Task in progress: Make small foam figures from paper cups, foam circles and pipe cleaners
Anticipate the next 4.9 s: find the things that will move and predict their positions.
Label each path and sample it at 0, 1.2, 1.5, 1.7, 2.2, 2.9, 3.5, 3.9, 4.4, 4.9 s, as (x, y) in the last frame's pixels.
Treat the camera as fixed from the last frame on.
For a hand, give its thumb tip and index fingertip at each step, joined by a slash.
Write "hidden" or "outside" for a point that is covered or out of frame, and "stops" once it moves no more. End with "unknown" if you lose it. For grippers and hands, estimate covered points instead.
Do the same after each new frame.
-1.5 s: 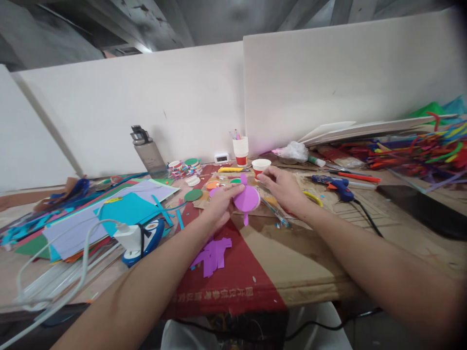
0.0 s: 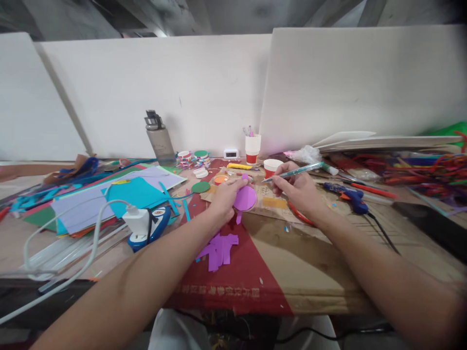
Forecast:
purple foam circle figure with tabs: (245, 198) (254, 208) stops
light blue patterned pen: (295, 172) (282, 198) (281, 198) (281, 199) (279, 199) (280, 199) (279, 199) (279, 199) stops
left hand: (250, 179)/(249, 181) (258, 189)/(260, 191) (258, 188)/(259, 192) (258, 189)/(259, 193) (258, 190)/(261, 190) stops
right hand: (273, 177)/(276, 177) (258, 191)/(263, 189) (259, 192)/(262, 191) (258, 192)/(262, 191) (258, 192)/(261, 191) (258, 192)/(261, 191) (258, 192)/(261, 192) (258, 192)/(261, 191) (259, 192)/(261, 192) (261, 189)/(265, 190)

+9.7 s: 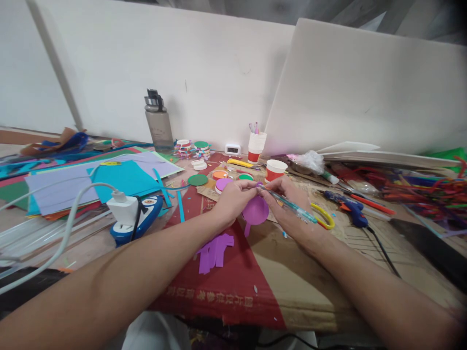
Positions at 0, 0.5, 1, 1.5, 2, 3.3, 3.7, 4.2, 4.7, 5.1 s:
purple foam circle figure with tabs: (255, 210) (256, 210) (256, 210) (256, 210) (256, 210) (255, 207) (247, 200) (247, 194) (256, 186) (236, 166)
light blue patterned pen: (290, 204) (290, 204) (291, 204) (292, 204) (293, 205) (295, 204) (282, 205) (273, 219) stops
left hand: (262, 190)/(264, 189) (261, 190)/(264, 189) (262, 190)/(264, 188) (263, 190)/(265, 189) (263, 190)/(265, 189) (261, 187)/(262, 187) (255, 180)/(253, 180) (255, 174)/(250, 174) (269, 183)/(262, 179) (241, 160)/(237, 159)
right hand: (263, 192)/(266, 192) (263, 192)/(266, 192) (263, 191)/(267, 192) (264, 191)/(268, 191) (265, 190)/(268, 191) (266, 190)/(271, 190) (272, 195)/(265, 193) (260, 188)/(256, 183) (258, 193)/(258, 194) (298, 183)/(290, 182)

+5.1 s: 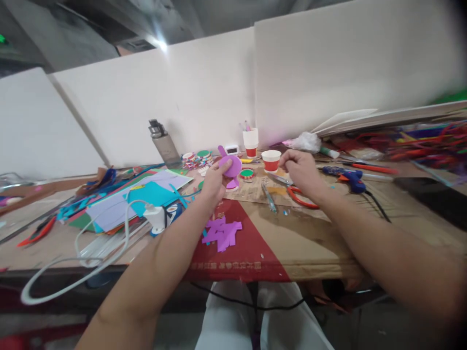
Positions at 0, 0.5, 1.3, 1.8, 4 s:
purple foam circle figure with tabs: (231, 166) (217, 161) (226, 167) (221, 163) hidden
narrow blue foam strip: (190, 194) (190, 194) (190, 194) (190, 194) (193, 163)
left hand: (234, 160)/(231, 160) (215, 152)/(219, 151) (231, 164)/(228, 162) (222, 154)/(223, 157) unknown
right hand: (286, 167)/(279, 168) (255, 190)/(254, 187) (254, 194)/(249, 199) (266, 171)/(272, 186) (193, 167)/(188, 165)

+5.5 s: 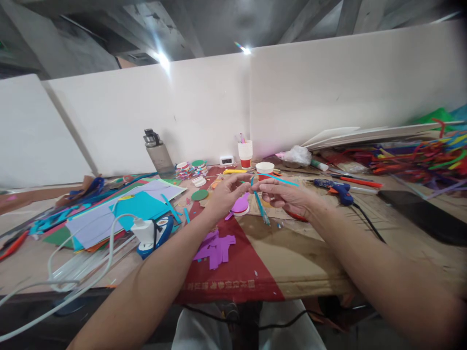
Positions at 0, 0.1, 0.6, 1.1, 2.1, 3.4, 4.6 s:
narrow blue foam strip: (274, 178) (269, 176) (242, 186) (249, 209) (252, 222) stops
left hand: (251, 184)/(253, 178) (254, 187)/(256, 180) (242, 176)/(239, 183) (257, 198)/(248, 205) (220, 157)/(220, 175) (248, 173)/(258, 180) (263, 190)/(271, 194)
right hand: (258, 188)/(254, 190) (256, 189)/(253, 193) (252, 203)/(252, 199) (290, 154)/(292, 162) (282, 162)/(285, 161) (284, 159)/(288, 176) (262, 177)/(253, 181)

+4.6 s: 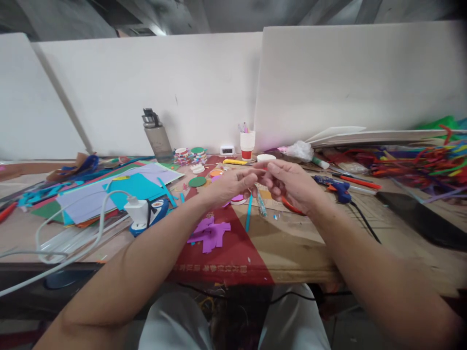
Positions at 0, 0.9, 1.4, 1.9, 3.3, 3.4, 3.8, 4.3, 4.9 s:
narrow blue foam strip: (249, 211) (249, 211) (249, 211) (249, 211) (249, 211) (247, 215) (250, 201) (255, 179) (247, 198)
left hand: (264, 177)/(270, 184) (240, 161)/(245, 163) (259, 170)/(266, 164) (234, 159)/(237, 167) (244, 172)/(241, 178) (244, 171)/(241, 177) (244, 170)/(241, 175) (252, 168)/(254, 193) (251, 175)/(248, 179)
right hand: (264, 165)/(253, 169) (278, 156)/(277, 150) (259, 174)/(256, 172) (277, 286)/(266, 287) (249, 212)/(242, 214) (248, 212)/(245, 214) (246, 208)/(242, 210) (263, 176)/(258, 178) (249, 190)/(237, 193)

